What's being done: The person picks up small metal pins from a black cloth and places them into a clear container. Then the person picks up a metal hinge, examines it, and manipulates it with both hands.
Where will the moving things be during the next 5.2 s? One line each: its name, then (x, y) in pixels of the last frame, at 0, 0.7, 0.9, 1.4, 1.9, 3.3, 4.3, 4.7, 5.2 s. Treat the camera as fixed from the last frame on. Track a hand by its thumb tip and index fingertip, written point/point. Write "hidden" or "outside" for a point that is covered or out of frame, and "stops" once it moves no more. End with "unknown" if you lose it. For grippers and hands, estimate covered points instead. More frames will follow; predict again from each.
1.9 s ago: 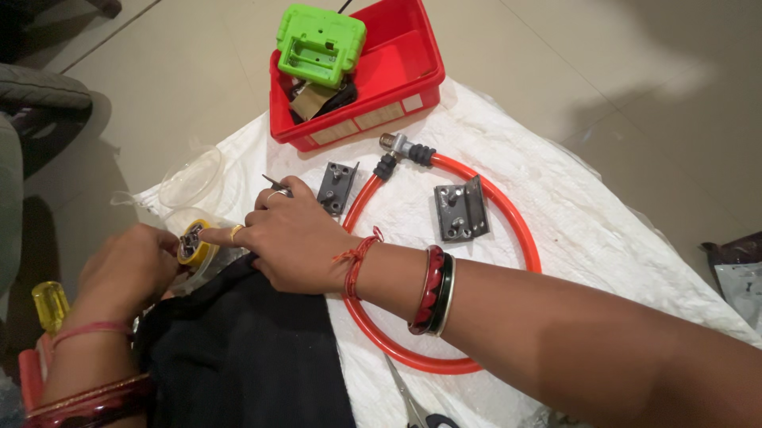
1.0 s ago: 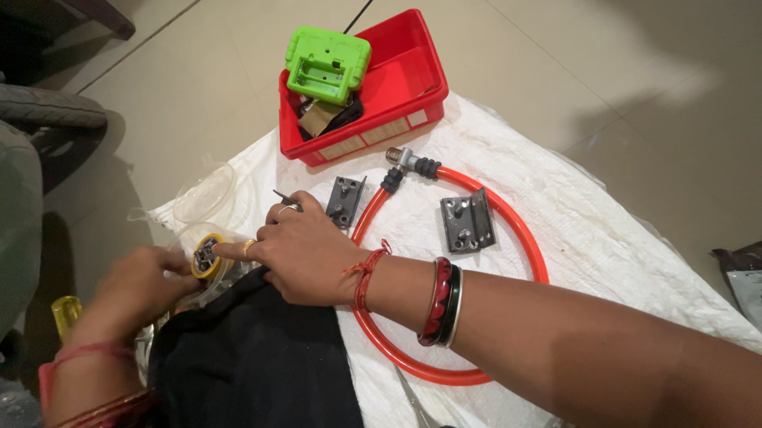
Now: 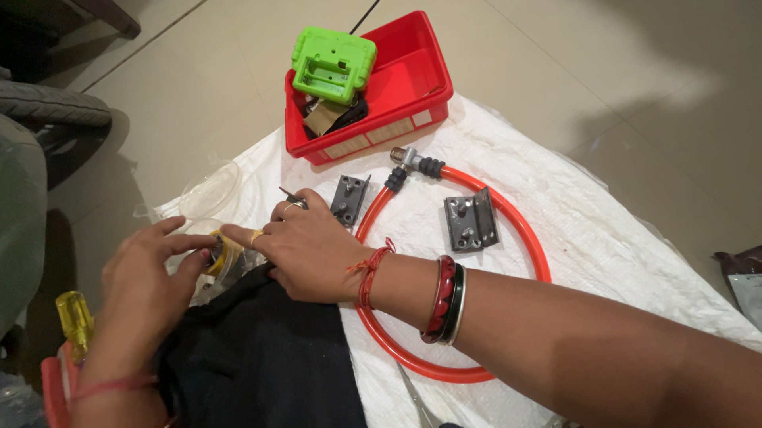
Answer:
dark metal hinge with bolts: (348, 199) (348, 199) (348, 199) (348, 199) (348, 199) (343, 161) (347, 176) (317, 194) (265, 231)
steel socket bit: hidden hidden hidden (185, 287) (258, 254) hidden (339, 217) hidden hidden
left hand: (205, 256)/(210, 241) (229, 244)/(155, 217) (230, 241)/(160, 215) (203, 257)/(167, 243) (274, 225)/(270, 226) (315, 193)/(321, 204) (347, 217)/(354, 217) (335, 200)/(337, 199) (281, 233)/(305, 209)
right hand: (278, 275)/(221, 225) (278, 276)/(236, 231) (277, 278)/(235, 236) (272, 189)/(257, 160) (373, 183)/(356, 166) (365, 188)/(368, 145) (369, 216)/(337, 172) (362, 216)/(326, 182) (325, 248)/(321, 177)

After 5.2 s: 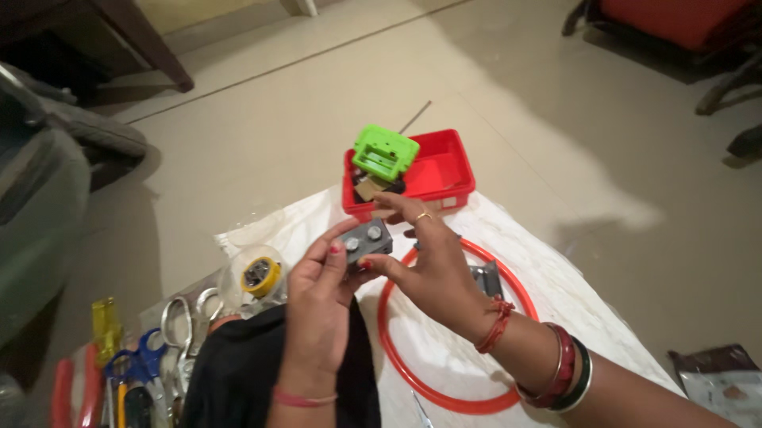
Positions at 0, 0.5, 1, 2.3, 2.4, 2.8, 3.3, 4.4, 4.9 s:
dark metal hinge with bolts: (364, 241) (371, 272) (433, 288) (422, 281) (429, 283) (422, 283) (416, 289) (420, 295) (427, 303)
left hand: (337, 245)/(356, 226) (344, 271)/(351, 253) (321, 272)/(310, 257) (323, 280)/(316, 272) (337, 286)/(322, 270) (334, 278)/(319, 270) (340, 279)/(331, 285) (340, 278)/(331, 281) (349, 288)/(329, 271)
right hand: (374, 264)/(381, 202) (377, 287)/(371, 241) (334, 284)/(329, 238) (337, 273)/(331, 239) (340, 268)/(332, 238) (339, 264)/(332, 242) (344, 256)/(337, 238) (348, 251)/(349, 243) (351, 248)/(350, 238)

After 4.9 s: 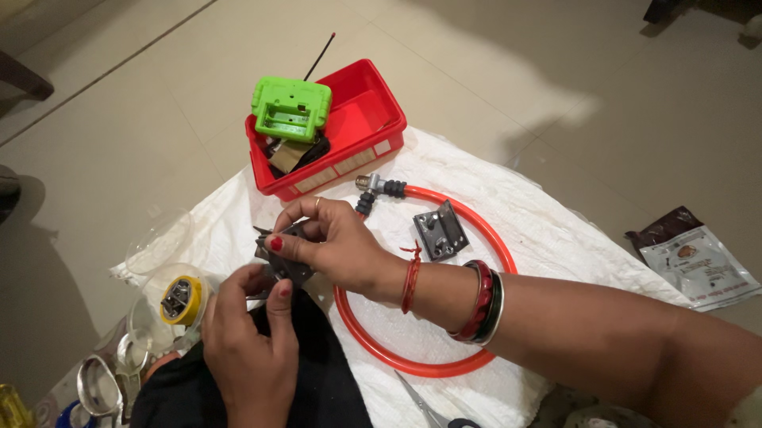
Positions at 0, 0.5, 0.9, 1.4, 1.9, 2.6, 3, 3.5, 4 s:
left hand: (283, 285)/(259, 274) (284, 278)/(268, 281) (283, 277)/(271, 281) (286, 291)/(255, 282) (289, 280)/(273, 276) stops

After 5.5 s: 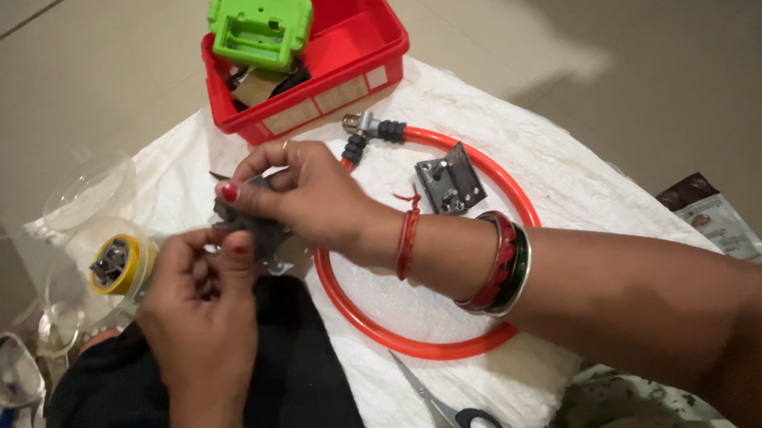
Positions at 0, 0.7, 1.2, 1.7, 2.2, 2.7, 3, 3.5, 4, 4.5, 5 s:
dark metal hinge with bolts: (252, 219) (238, 231) stops
left hand: (239, 234)/(230, 241) (237, 243)/(224, 241) (153, 247)/(176, 250) (221, 241)/(214, 239) (193, 225)/(204, 252) (213, 238)/(210, 245) (215, 241)/(212, 250) (194, 229)/(224, 259) (210, 242)/(214, 250) (196, 226)/(225, 267) (198, 231)/(216, 256)
right hand: (228, 192)/(234, 189) (226, 198)/(231, 190) (226, 202)/(232, 198) (222, 220)/(227, 213) (225, 230)/(212, 210) (231, 223)/(220, 204) (234, 222)/(223, 202) (230, 227)/(219, 209) stops

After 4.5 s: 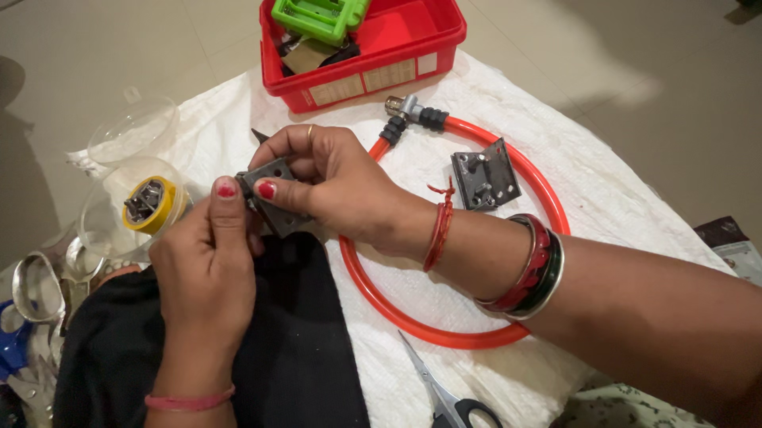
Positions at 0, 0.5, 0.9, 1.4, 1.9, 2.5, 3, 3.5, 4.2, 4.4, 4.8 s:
left hand: (231, 182)/(251, 228) (233, 187)/(245, 215) (215, 181)/(252, 225) (235, 190)/(244, 212) (214, 179)/(240, 219) (224, 181)/(249, 223) (237, 186)/(233, 202) (223, 179)/(242, 217) (240, 186)/(243, 211) (220, 180)/(247, 229) (241, 186)/(241, 210)

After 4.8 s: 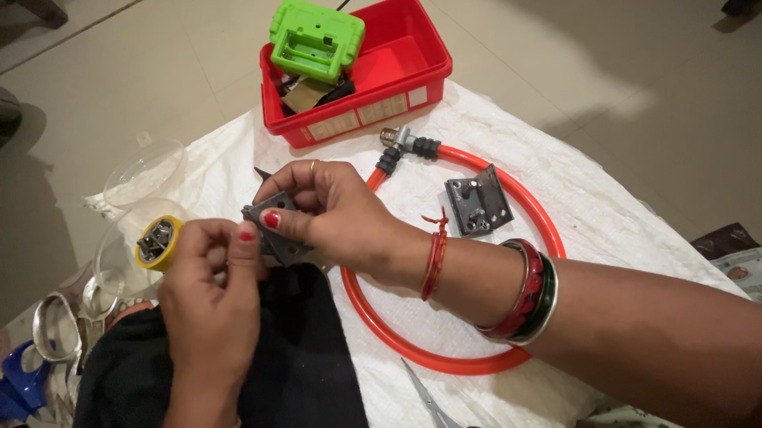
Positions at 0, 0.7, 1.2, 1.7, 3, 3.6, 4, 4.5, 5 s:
dark metal hinge with bolts: (279, 228) (279, 227) (278, 229) (277, 223) (278, 215) (286, 225) (292, 217) (299, 207) hidden
steel socket bit: hidden hidden hidden (190, 261) (207, 254) (218, 248) (206, 241) (248, 299) (235, 302)
small steel bolt: hidden hidden hidden hidden hidden hidden (203, 265) (240, 289) (270, 307)
left hand: (244, 224)/(245, 245) (246, 228)/(255, 258) (237, 221)/(253, 255) (150, 247)/(194, 239) (217, 255)/(215, 235) (221, 251)/(218, 236) (174, 254)/(192, 233) (246, 306)/(252, 281) (253, 309)/(242, 295)
right hand: (266, 217)/(259, 203) (267, 216)/(260, 202) (265, 218)/(258, 204) (272, 211)/(264, 194) (276, 219)/(265, 201) (274, 254)/(275, 224) (247, 248)/(249, 248) (298, 269)/(290, 263) (274, 264)/(270, 246)

